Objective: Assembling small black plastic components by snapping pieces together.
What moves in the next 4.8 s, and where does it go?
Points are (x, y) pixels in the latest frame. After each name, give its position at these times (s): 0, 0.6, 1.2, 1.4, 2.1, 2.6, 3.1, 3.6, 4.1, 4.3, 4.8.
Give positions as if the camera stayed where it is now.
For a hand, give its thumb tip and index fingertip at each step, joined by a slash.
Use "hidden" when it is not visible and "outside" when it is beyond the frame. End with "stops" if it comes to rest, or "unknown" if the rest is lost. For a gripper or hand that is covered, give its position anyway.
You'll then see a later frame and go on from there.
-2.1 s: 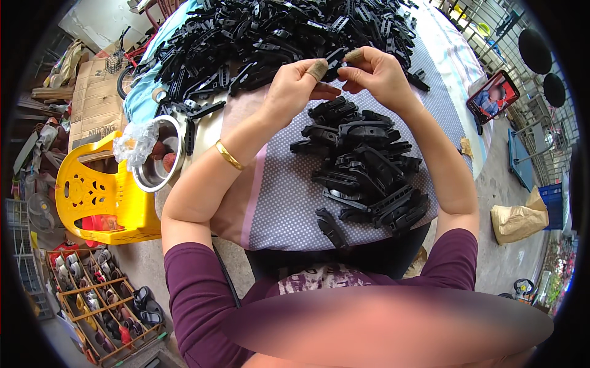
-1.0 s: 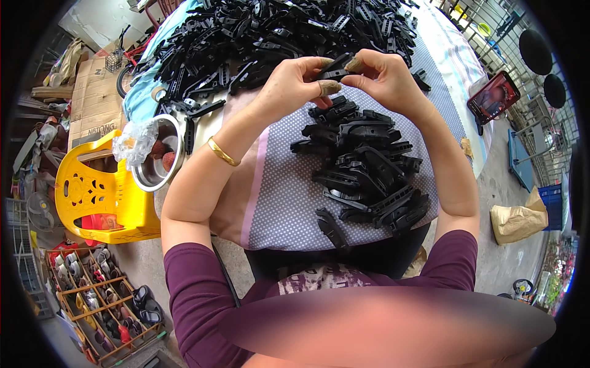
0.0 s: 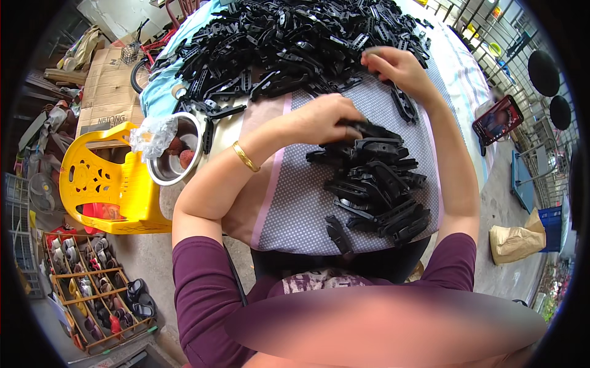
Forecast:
black plastic clip: hidden (300, 56) (325, 71) (335, 68) (331, 70) (335, 76) (363, 104) hidden hidden hidden hidden
black plastic clip: hidden hidden hidden hidden hidden hidden hidden (344, 97) (333, 88) (328, 81) (336, 79)
left hand: (360, 134)/(362, 119) (294, 84)/(302, 57) (313, 74)/(313, 61) (318, 78)/(321, 65) (319, 80)/(327, 73) (334, 83)/(339, 67) (353, 112)/(361, 95) (339, 110)/(344, 93) (326, 96)/(330, 84) (327, 89)/(331, 76) (333, 84)/(335, 73)
right hand: (366, 68)/(361, 59) (349, 72)/(350, 60) (344, 67)/(336, 63) (353, 59)/(344, 52) (343, 73)/(340, 62) (344, 88)/(338, 67) (380, 54)/(371, 47) (391, 80)/(386, 73) (382, 58)/(376, 47) (350, 77)/(340, 65) (347, 79)/(343, 73)

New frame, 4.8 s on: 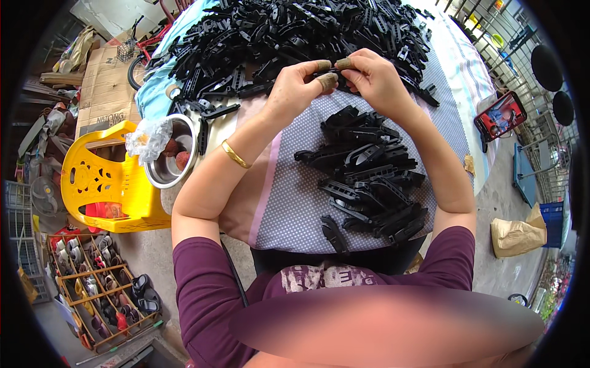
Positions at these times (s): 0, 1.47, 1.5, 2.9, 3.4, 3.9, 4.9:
pile of assembled black plastic clips: (367, 177) (367, 177) (367, 177) (367, 177) (367, 177) (372, 189) (394, 226)
black plastic clip: hidden (354, 90) (354, 90) (338, 79) (341, 78) hidden hidden
left hand: (328, 79)/(331, 67) (352, 107)/(362, 92) (347, 101)/(357, 86) (334, 89)/(336, 61) (339, 87)/(345, 64) (360, 128)/(361, 113) (365, 294)/(384, 281)
right hand: (343, 74)/(338, 67) (398, 87)/(400, 83) (398, 86)/(399, 83) (347, 89)/(355, 92) (350, 93)/(346, 76) (371, 150)/(367, 111) (422, 280)/(401, 251)

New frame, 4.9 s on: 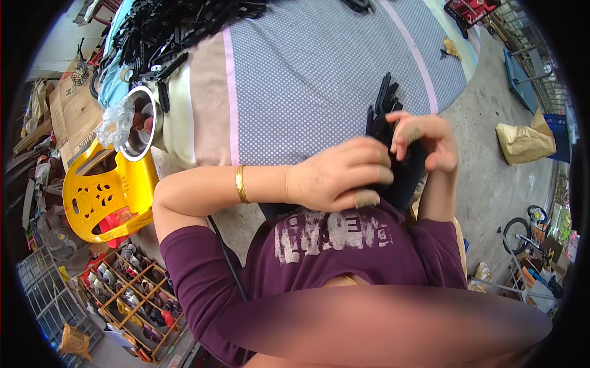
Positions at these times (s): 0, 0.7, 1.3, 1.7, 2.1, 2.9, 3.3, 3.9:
heap of loose black plastic parts: (171, 28) outside outside outside outside outside outside outside
black plastic clip: hidden hidden hidden hidden hidden outside outside (271, 23)
left hand: (372, 201)/(389, 180) outside/(126, 10) outside outside outside outside (283, 2)/outside outside/(279, 13)
right hand: (433, 171)/(400, 144) (371, 175)/(364, 156) outside outside outside outside (346, 83)/(327, 68) (299, 21)/(292, 15)

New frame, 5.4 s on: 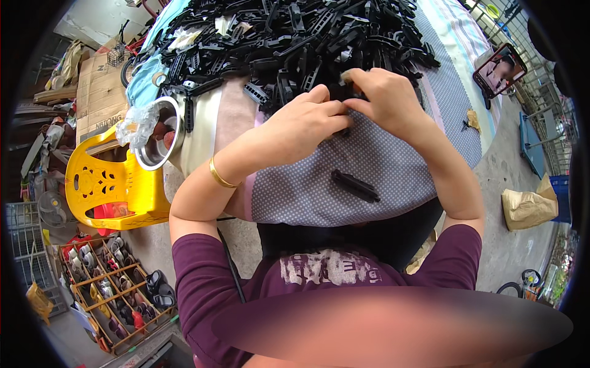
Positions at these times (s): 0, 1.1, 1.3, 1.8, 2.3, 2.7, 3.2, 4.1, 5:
black plastic clip: (339, 96) (339, 83) (345, 89) (355, 173) stops
black plastic clip: hidden hidden hidden (285, 79) (292, 66) (336, 80) (337, 79) hidden (364, 146)
black plastic clip: hidden hidden hidden hidden hidden hidden hidden (265, 97) (325, 76)
left hand: (328, 136)/(341, 126) (338, 91)/(338, 63) (341, 102)/(342, 65) (299, 98)/(287, 76) (296, 80)/(292, 53) (314, 68)/(324, 68) (333, 86)/(334, 63) (254, 104)/(267, 82) (317, 74)/(326, 61)
right hand: (350, 100)/(350, 81) (345, 101)/(347, 67) (348, 108)/(347, 83) (333, 161)/(321, 141) (337, 101)/(324, 78) (340, 90)/(339, 73) (339, 97)/(338, 67) (305, 148)/(293, 129) (345, 78)/(338, 67)

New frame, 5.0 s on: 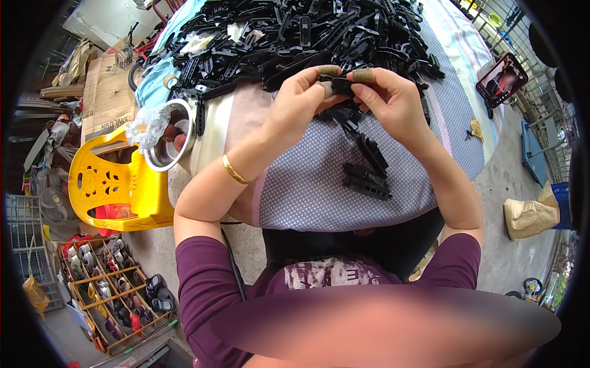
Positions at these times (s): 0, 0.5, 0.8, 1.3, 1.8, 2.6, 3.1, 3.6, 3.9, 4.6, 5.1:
black plastic clip: (338, 85) (344, 87) (346, 90) (351, 153) stops
black plastic clip: hidden hidden hidden (353, 93) (363, 94) (357, 97) (363, 103) (369, 133) stops
black plastic clip: hidden hidden hidden hidden hidden hidden hidden (357, 123) (327, 88) (355, 89) (343, 99)
left hand: (329, 83)/(338, 71) (340, 89)/(341, 69) (344, 96)/(349, 73) (345, 137)/(355, 129) (336, 111)/(340, 96) (341, 106)/(346, 75) (334, 106)/(335, 70) (348, 125)/(353, 113) (325, 85)/(334, 72) (341, 102)/(350, 90) (329, 86)/(348, 85)
right hand: (356, 88)/(349, 77) (350, 96)/(350, 74) (352, 107)/(351, 86) (371, 118)/(362, 107) (365, 103)/(365, 82) (354, 108)/(353, 80) (375, 120)/(370, 102) (384, 123)/(391, 114) (375, 112)/(382, 101) (366, 102)/(369, 92) (360, 111)/(361, 102)

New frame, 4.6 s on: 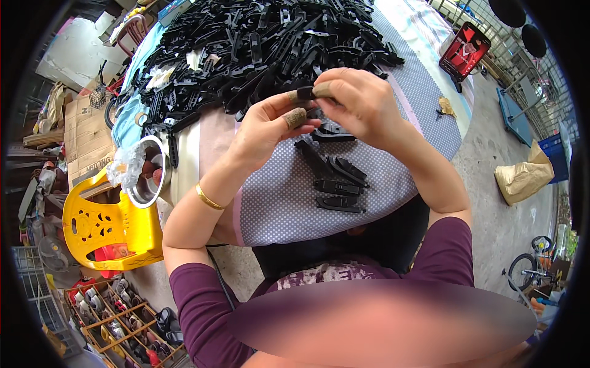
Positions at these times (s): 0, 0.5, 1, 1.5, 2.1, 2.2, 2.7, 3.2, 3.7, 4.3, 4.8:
black plastic clip: (308, 96) (298, 108) (309, 111) (317, 119) (333, 158) (333, 158) (333, 158) (333, 158) (333, 158) hidden hidden
black plastic clip: hidden hidden hidden hidden (314, 104) (315, 103) (316, 81) (314, 88) (323, 93) (349, 159) (349, 159)
left hand: (300, 110)/(308, 96) (285, 97)/(305, 92) (305, 118)/(306, 96) (277, 134)/(276, 90) (304, 108)/(310, 90) (305, 107)/(311, 90) (294, 69)/(309, 64) (306, 92)/(310, 79) (314, 103)/(312, 82) (286, 97)/(272, 88) (293, 84)/(296, 86)
right hand: (323, 106)/(324, 95) (320, 115)/(318, 106) (321, 122)/(313, 94) (332, 124)/(333, 111) (322, 134)/(315, 117) (322, 133)/(317, 118) (328, 90)/(319, 67) (321, 102)/(321, 82) (330, 106)/(322, 82) (316, 118)/(317, 102) (313, 100)/(311, 87)

